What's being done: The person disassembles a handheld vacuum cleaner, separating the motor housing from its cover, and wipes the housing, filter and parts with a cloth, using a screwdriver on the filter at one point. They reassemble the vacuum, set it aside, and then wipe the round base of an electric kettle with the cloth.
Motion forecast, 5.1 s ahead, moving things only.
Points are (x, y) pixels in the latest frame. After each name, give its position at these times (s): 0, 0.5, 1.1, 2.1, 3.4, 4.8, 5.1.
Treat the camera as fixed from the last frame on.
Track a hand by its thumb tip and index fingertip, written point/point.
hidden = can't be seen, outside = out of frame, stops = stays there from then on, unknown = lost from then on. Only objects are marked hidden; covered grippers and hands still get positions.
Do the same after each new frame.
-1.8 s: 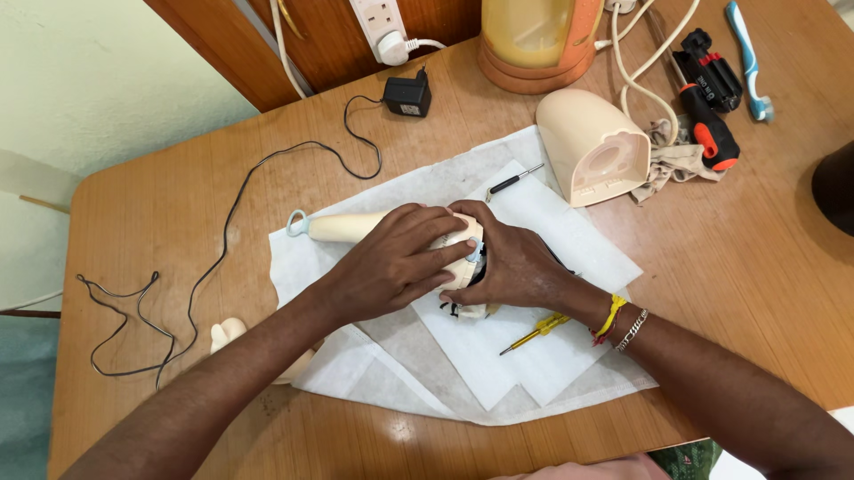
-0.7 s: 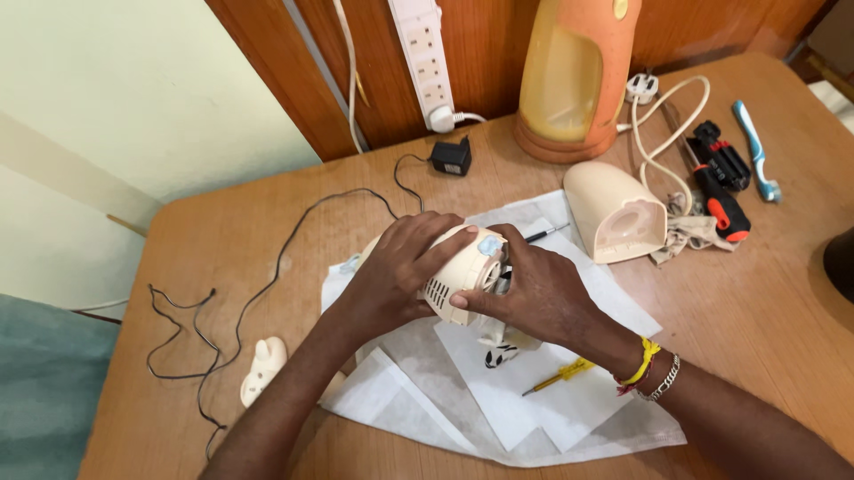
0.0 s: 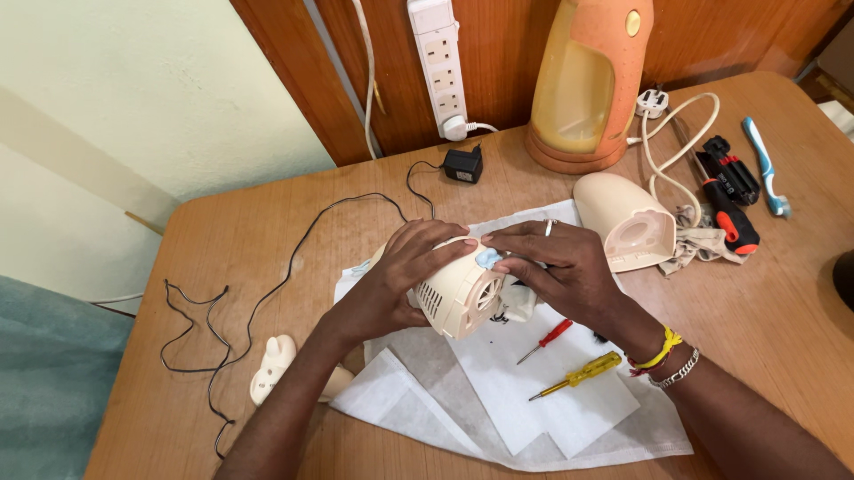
cream handheld vacuum motor housing with handle: (451, 283) (466, 276) (465, 296) (460, 306) (476, 201) (427, 204) (427, 206)
left hand: (454, 329)/(473, 246) (467, 325)/(482, 238) (473, 317)/(505, 298) (471, 326)/(501, 309) (507, 250)/(417, 196) (437, 224)/(384, 172) (445, 225)/(386, 171)
right hand: (500, 268)/(489, 242) (503, 297)/(504, 246) (542, 305)/(521, 297) (537, 334)/(515, 315) (493, 237)/(507, 145) (452, 212)/(444, 153) (445, 213)/(446, 149)

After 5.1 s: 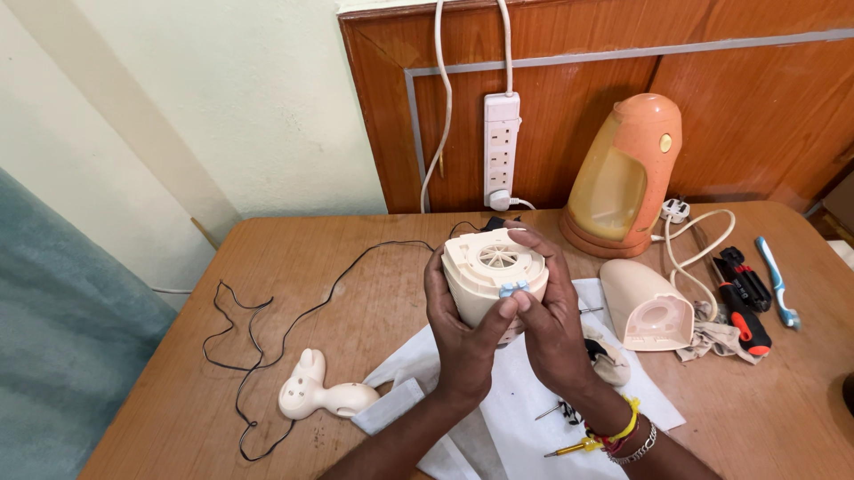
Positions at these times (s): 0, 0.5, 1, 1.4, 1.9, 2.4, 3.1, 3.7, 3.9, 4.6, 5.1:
cream handheld vacuum motor housing with handle: (494, 281) (498, 280) (499, 284) (499, 281) (519, 274) (510, 266) (533, 341) (534, 345) (529, 344) (542, 336) (545, 345)
cream cloth with black leaf pattern: (602, 365) (602, 365) (602, 365) (602, 365) (602, 365) (576, 371) (563, 308) (551, 305) (544, 308) (596, 309) (607, 322)
left hand: (511, 300)/(458, 244) (510, 300)/(461, 241) (509, 307)/(462, 243) (509, 302)/(459, 240) (549, 340)/(467, 237) (515, 317)/(504, 236) (539, 374)/(522, 335) (506, 375)/(517, 317) (510, 364)/(515, 331) (526, 350)/(519, 324) (533, 356)/(520, 349)
right hand: (512, 290)/(515, 236) (520, 292)/(520, 238) (522, 298)/(522, 250) (525, 302)/(522, 240) (583, 262)/(552, 239) (575, 399)/(571, 346) (591, 340)/(563, 309) (576, 324)/(560, 305) (564, 332)/(546, 308) (636, 344)/(609, 307) (636, 342)/(628, 326)

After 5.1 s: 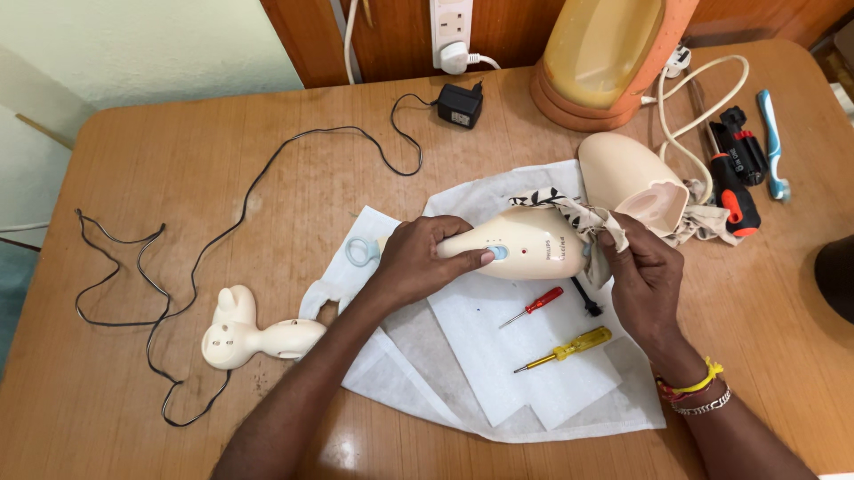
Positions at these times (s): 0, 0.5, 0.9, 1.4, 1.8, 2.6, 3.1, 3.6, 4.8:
cream handheld vacuum motor housing with handle: (504, 245) (504, 247) (505, 247) (506, 246) (469, 252) (474, 251) (487, 243) (484, 220) (515, 232)
cream cloth with black leaf pattern: (580, 217) (579, 218) (581, 218) (576, 217) (520, 236) (509, 227) (521, 232) (511, 199) (515, 186)
left hand: (491, 261)/(475, 250) (492, 264)/(471, 254) (495, 264)/(468, 257) (497, 270)/(472, 257) (480, 281)/(470, 250) (478, 276)/(469, 229) (472, 260)/(453, 216) (420, 265)/(415, 229) (394, 262)/(418, 251)
right hand: (606, 235)/(598, 214) (603, 236)/(592, 213) (603, 235)/(596, 211) (597, 235)/(581, 208) (520, 266)/(491, 240) (488, 253)/(494, 223) (511, 280)/(515, 204) (510, 249)/(515, 184) (525, 199)/(539, 182)

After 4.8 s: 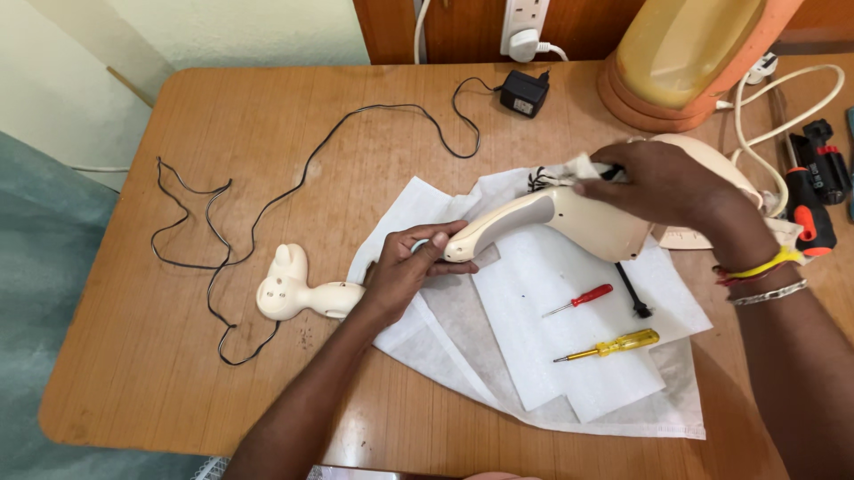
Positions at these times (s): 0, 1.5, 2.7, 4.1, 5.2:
cream handheld vacuum motor housing with handle: (567, 217) (594, 212) (590, 212) (591, 209) (597, 205)
cream cloth with black leaf pattern: (574, 171) (522, 220) (511, 225) (525, 249) (509, 260)
small red screwdriver: (582, 299) (582, 299) hidden (560, 266) (511, 242)
left hand: (443, 233)/(466, 226) (465, 245)/(489, 240) (450, 247)/(477, 246) (485, 272)/(479, 238) (484, 260)/(484, 238)
right hand: (581, 185)/(597, 171) (553, 256)/(533, 210) (542, 262)/(524, 219) (576, 283)/(561, 260) (512, 252)/(511, 236)

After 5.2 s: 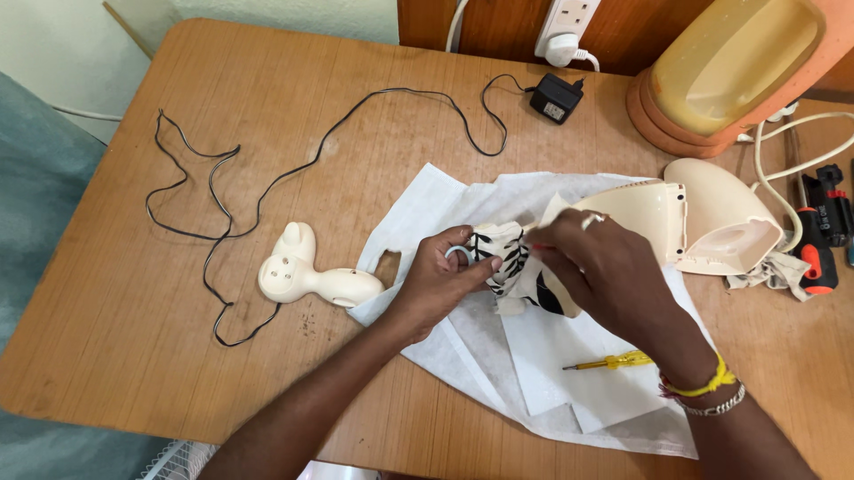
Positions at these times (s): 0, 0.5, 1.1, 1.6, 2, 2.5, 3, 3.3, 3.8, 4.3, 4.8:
cream handheld vacuum motor housing with handle: (621, 220) (620, 218) (626, 217) (617, 219) (616, 222) (616, 223) (610, 216) (607, 216) (608, 208) (596, 221) (548, 228)
cream cloth with black leaf pattern: (523, 264) (525, 261) (522, 266) (530, 258) (526, 260) (529, 259) (529, 258) (528, 257) (525, 207) (478, 230) (591, 221)
small red screwdriver: (539, 247) (517, 249) (492, 252) hidden hidden hidden (547, 321) (562, 335) stops
left hand: (499, 261)/(499, 239) (504, 275)/(503, 243) (503, 277)/(506, 243) (486, 244)/(503, 241) (487, 247)/(502, 243) (485, 246)/(504, 247) (464, 230)/(483, 232) (459, 228)/(479, 233) (435, 212)/(489, 228) (433, 223)/(472, 233) (473, 246)/(477, 237)
right hand: (535, 257)/(536, 240) (550, 278)/(522, 251) (551, 279)/(528, 257) (547, 274)/(541, 263) (560, 292)/(526, 267) (557, 301)/(529, 273) (563, 324)/(556, 313) (559, 315)/(563, 288) (562, 242)/(560, 226) (500, 255)/(487, 222) (608, 234)/(606, 208)

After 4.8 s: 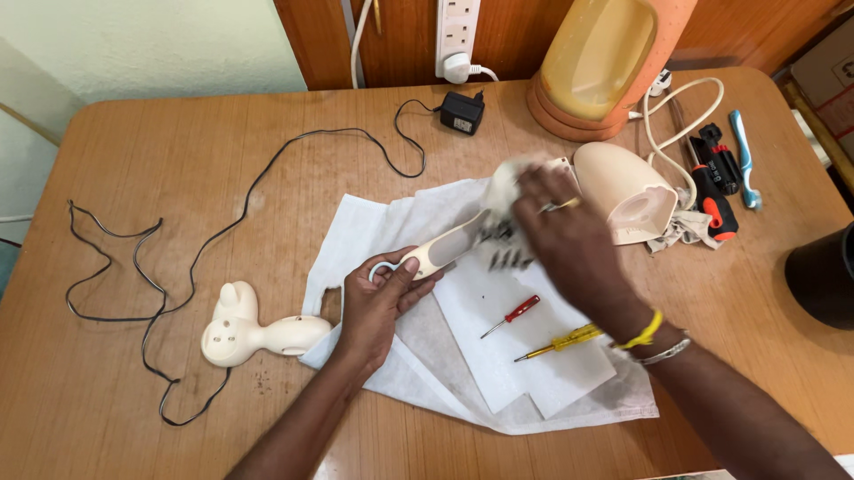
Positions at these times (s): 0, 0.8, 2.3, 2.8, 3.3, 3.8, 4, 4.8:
cream handheld vacuum motor housing with handle: (478, 229) (514, 209) (498, 238) (519, 240) (502, 200) (437, 205) (443, 213) (440, 192)
cream vacuum dust cover: (624, 192) (624, 192) (624, 192) (624, 198) (623, 181) (569, 219) (563, 220) (590, 204)
cream cloth with black leaf pattern: (507, 216) (467, 262) (497, 336) stops
left hand: (413, 262)/(418, 252) (405, 256)/(412, 250) (486, 324)/(495, 312) (501, 276)/(544, 215) (492, 219)/(522, 149) (433, 197)/(481, 163) (437, 205)/(485, 171) (453, 247)/(455, 147)
right hand: (529, 223)/(521, 201) (501, 272)/(490, 261) (670, 201)/(641, 139) (639, 192)/(578, 167) (628, 220)/(610, 143) (562, 262)/(562, 180) (557, 262)/(555, 182) (578, 255)/(593, 164)

